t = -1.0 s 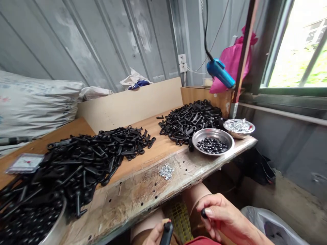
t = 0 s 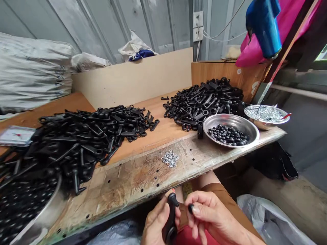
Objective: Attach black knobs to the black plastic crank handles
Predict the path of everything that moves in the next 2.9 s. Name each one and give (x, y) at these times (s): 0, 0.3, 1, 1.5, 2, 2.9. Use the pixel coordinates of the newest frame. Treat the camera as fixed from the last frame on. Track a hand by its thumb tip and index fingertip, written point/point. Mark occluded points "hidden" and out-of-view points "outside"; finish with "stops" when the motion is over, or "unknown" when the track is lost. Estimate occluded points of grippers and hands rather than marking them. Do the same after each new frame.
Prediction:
black plastic crank handle: (171, 218) (175, 191) (173, 190) (171, 194) (179, 200) (172, 178)
small black ball knob: (191, 208) (186, 182) (182, 182) (180, 189) (184, 194) (172, 166)
left hand: (168, 204)/(173, 192) (174, 190)/(172, 177) (173, 192)/(169, 179) (172, 197)/(171, 184) (180, 209)/(179, 185) (166, 181)/(160, 158)
right hand: (192, 209)/(185, 209) (187, 178)/(180, 189) (181, 177)/(175, 184) (180, 184)/(176, 194) (184, 188)/(183, 199) unknown

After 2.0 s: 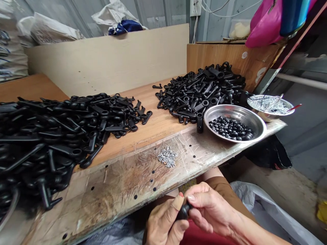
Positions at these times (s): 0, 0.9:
black plastic crank handle: (183, 212) (172, 184)
small black ball knob: (188, 203) (172, 170)
left hand: (185, 225)/(183, 197) (164, 187)/(157, 161)

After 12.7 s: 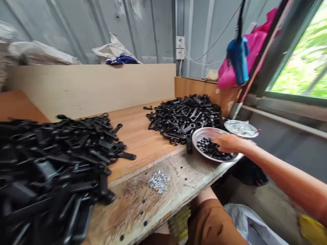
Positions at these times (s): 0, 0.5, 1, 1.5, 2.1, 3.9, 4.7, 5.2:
black plastic crank handle: (127, 156) (127, 156) (127, 156) (135, 153) (133, 149) hidden hidden (169, 239)
small black ball knob: hidden hidden (208, 172) (198, 180) (187, 214) (191, 217) (177, 217) (168, 217)

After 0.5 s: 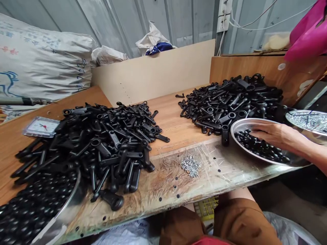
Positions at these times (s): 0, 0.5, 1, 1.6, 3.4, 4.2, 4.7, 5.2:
black plastic crank handle: (163, 138) (163, 138) (167, 136) (166, 132) hidden hidden (198, 217) (191, 222)
small black ball knob: hidden (250, 169) (233, 174) (218, 203) (223, 207) (207, 202) (197, 198) (194, 204)

